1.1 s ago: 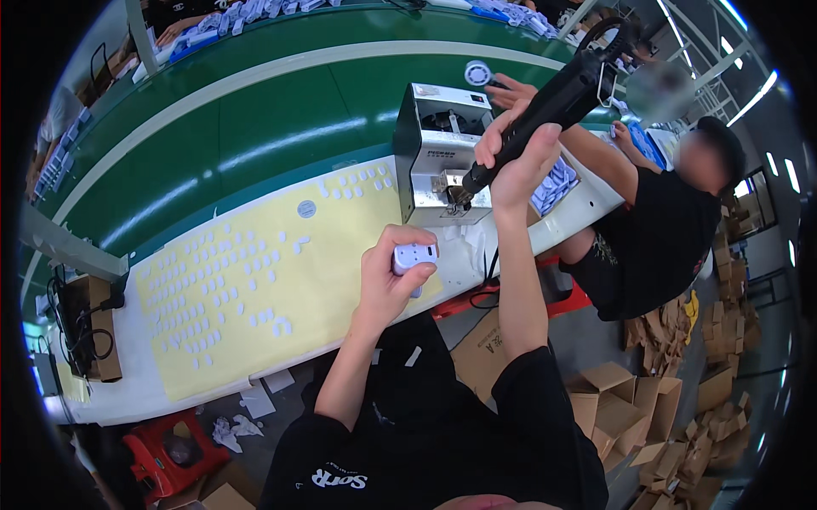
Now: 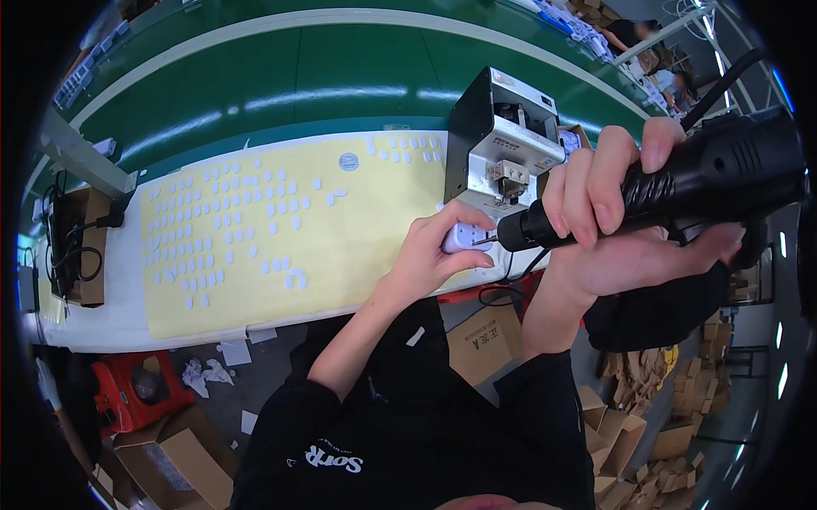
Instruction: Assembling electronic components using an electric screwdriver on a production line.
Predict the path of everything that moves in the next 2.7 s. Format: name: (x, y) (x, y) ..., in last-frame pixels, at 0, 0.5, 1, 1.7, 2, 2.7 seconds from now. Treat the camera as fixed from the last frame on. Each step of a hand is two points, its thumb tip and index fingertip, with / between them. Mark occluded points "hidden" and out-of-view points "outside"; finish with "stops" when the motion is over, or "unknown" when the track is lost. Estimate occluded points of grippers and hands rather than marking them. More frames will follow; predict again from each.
black electric screwdriver: (664, 186) (656, 176) (656, 171) (647, 168) (646, 171) (658, 182)
left hand: (494, 266)/(481, 225) (494, 266)/(482, 227) (491, 267)/(485, 233) (491, 271)/(486, 243) (489, 274)/(480, 244) (487, 276)/(472, 251)
right hand: (749, 253)/(656, 155) (741, 234)/(636, 140) (746, 238)/(638, 136) (744, 227)/(615, 114) (742, 229)/(611, 113) (731, 266)/(599, 155)

